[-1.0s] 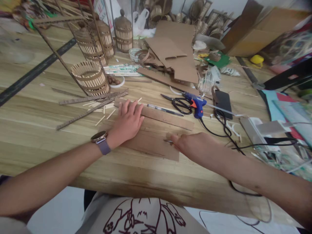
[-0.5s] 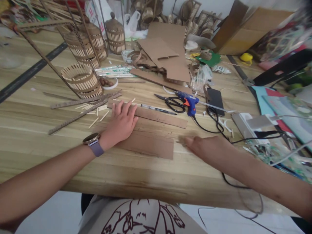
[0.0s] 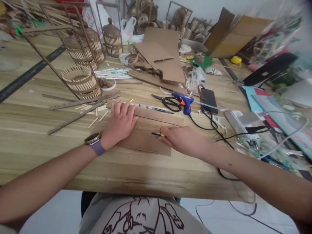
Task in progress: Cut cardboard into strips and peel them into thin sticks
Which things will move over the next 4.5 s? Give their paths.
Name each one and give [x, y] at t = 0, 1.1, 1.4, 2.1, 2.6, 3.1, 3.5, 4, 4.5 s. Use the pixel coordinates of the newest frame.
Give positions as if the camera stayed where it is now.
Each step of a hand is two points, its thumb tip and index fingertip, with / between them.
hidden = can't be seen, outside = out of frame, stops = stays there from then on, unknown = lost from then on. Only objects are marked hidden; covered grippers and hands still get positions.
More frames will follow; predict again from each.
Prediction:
black and yellow utility knife: [161, 135] [152, 135] [167, 140] [178, 142] [151, 135] [144, 134] [179, 141] [180, 131] [195, 137]
wide rectangular cardboard piece: [143, 140] [141, 140] [142, 140] [143, 141] [140, 139] [139, 140] [141, 140] [131, 140] [137, 139]
left hand: [136, 118]/[135, 107] [142, 126]/[141, 112] [142, 126]/[141, 111] [142, 126]/[141, 111] [141, 124]/[141, 111] [141, 123]/[141, 110] [141, 123]/[141, 111] [108, 103]/[114, 101] [119, 144]/[125, 127]
right hand: [161, 137]/[164, 136] [170, 136]/[159, 137] [179, 139]/[172, 139] [182, 143]/[184, 143] [155, 137]/[159, 136] [153, 136]/[155, 135] [183, 142]/[183, 141] [183, 134]/[182, 129] [159, 149]/[160, 134]

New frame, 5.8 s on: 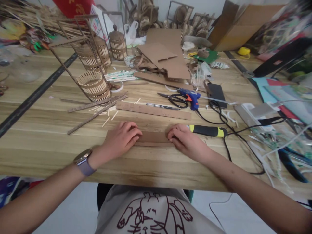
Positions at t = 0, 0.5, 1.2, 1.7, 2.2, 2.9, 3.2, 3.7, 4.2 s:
black and yellow utility knife: [207, 131] [201, 129] [202, 139] [202, 143] [203, 146] [194, 138] stops
wide rectangular cardboard piece: [145, 138] [145, 138] [147, 138] [149, 138] [150, 138] [145, 132] [145, 131] stops
left hand: [138, 135]/[139, 135] [139, 136]/[138, 138] [143, 147]/[144, 139] [146, 145]/[149, 140] [145, 145]/[153, 137] [133, 136]/[152, 139] [140, 141]/[152, 136] [141, 139]/[152, 134] [142, 140]/[153, 133]
right hand: [172, 137]/[169, 141] [206, 133]/[202, 127] [201, 142]/[200, 146] [201, 145]/[200, 150] [201, 143]/[207, 155] [197, 140]/[187, 130] [196, 140]/[186, 130] [194, 142]/[187, 130] [197, 142]/[188, 131]

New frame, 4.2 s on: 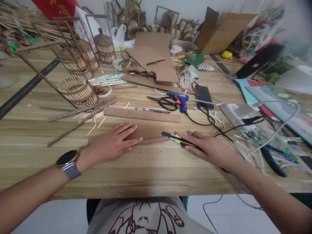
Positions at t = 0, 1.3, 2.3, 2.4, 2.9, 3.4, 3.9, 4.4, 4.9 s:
black and yellow utility knife: [182, 141] [179, 137] [180, 145] [178, 144] [176, 142] [170, 139] [171, 138] [166, 127] [164, 133]
wide rectangular cardboard piece: [134, 135] [134, 136] [134, 137] [134, 139] [132, 141] [132, 141] [135, 138] [138, 128] [138, 129]
left hand: [131, 146]/[142, 139] [130, 148]/[141, 140] [124, 145]/[142, 142] [126, 146]/[143, 143] [128, 151]/[142, 143] [130, 152]/[142, 144] [131, 147]/[145, 138] [141, 135]/[147, 130] [141, 134]/[147, 129]
right hand: [186, 145]/[178, 134] [186, 140]/[175, 133] [185, 152]/[177, 140] [182, 149]/[175, 138] [180, 146]/[173, 136] [175, 145]/[169, 135] [175, 145]/[169, 133] [170, 133]/[165, 124] [168, 137]/[162, 128]

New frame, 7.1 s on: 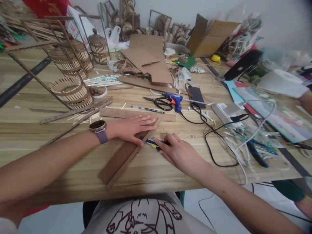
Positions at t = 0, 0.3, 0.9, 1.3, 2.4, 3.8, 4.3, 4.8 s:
black and yellow utility knife: [156, 145] [157, 148] [155, 152] [153, 156] [141, 171] [121, 191] [159, 163] [153, 149]
wide rectangular cardboard piece: [126, 152] [126, 152] [126, 151] [126, 151] [124, 159] [121, 162] [140, 120] [126, 111]
thin cardboard strip: hidden hidden hidden hidden hidden hidden [149, 123] [136, 115]
left hand: [146, 147]/[158, 128] [146, 147]/[157, 128] [150, 137]/[156, 129] [149, 138]/[157, 128] [149, 143]/[154, 132] [147, 145]/[154, 132] [134, 131]/[135, 129] [132, 112]/[135, 113]
right hand: [162, 152]/[156, 141] [161, 153]/[155, 143] [160, 156]/[154, 145] [158, 160]/[151, 148] [149, 176]/[140, 164] [134, 195]/[122, 184] [167, 165]/[158, 156] [160, 129]/[159, 118]

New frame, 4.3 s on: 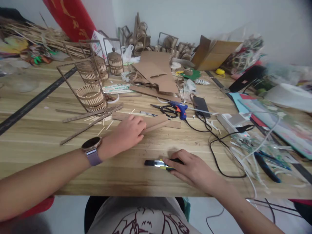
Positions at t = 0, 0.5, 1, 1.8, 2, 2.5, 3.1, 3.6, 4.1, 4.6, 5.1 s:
black and yellow utility knife: [164, 164] [158, 150] stops
wide rectangular cardboard piece: [147, 124] [135, 116] stops
thin cardboard strip: [155, 127] [144, 119] [148, 100] [139, 101] [140, 103] [137, 106] [141, 106] [138, 100] [143, 102] [148, 114] [155, 112]
left hand: [141, 133]/[142, 132] [140, 116]/[143, 117] [141, 115]/[140, 105] [154, 127]/[155, 130] [156, 134]/[156, 133] [154, 129]/[153, 129] [155, 132]/[154, 132] [153, 132]/[153, 133] [155, 133]/[156, 133] [156, 134]/[152, 136] [152, 140]/[153, 145]
right hand: [171, 169]/[162, 159] [165, 133]/[165, 123] [160, 121]/[153, 130] [154, 135]/[154, 143] [153, 134]/[152, 140] [157, 137]/[152, 137] [158, 138]/[154, 142] [158, 139]/[154, 143] [158, 140]/[156, 144] [159, 140]/[159, 144] [158, 138]/[158, 142]

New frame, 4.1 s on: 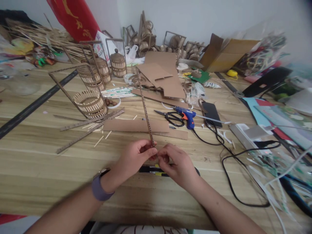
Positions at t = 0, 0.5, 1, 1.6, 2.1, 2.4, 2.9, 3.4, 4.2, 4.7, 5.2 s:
thin cardboard strip: [145, 110] [151, 124] [159, 122] [165, 126] [161, 130] [167, 129] [164, 127] [163, 130] [163, 128] [164, 129] [167, 127]
left hand: [158, 149]/[159, 147] [159, 150]/[154, 151] [154, 155]/[155, 160] [154, 158]/[156, 164] [163, 161]/[157, 164] [157, 152]/[156, 162] [155, 154]/[156, 163] [156, 154]/[155, 162] [160, 152]/[155, 162] [159, 154]/[158, 163] [161, 151]/[158, 160]
right hand: [161, 156]/[159, 161] [163, 156]/[162, 161] [162, 153]/[162, 159] [164, 160]/[163, 163] [167, 161]/[167, 165] [158, 157]/[160, 155] [162, 154]/[161, 156] [162, 154]/[162, 157] [161, 154]/[157, 156] [165, 150]/[164, 154] [158, 155]/[158, 155]

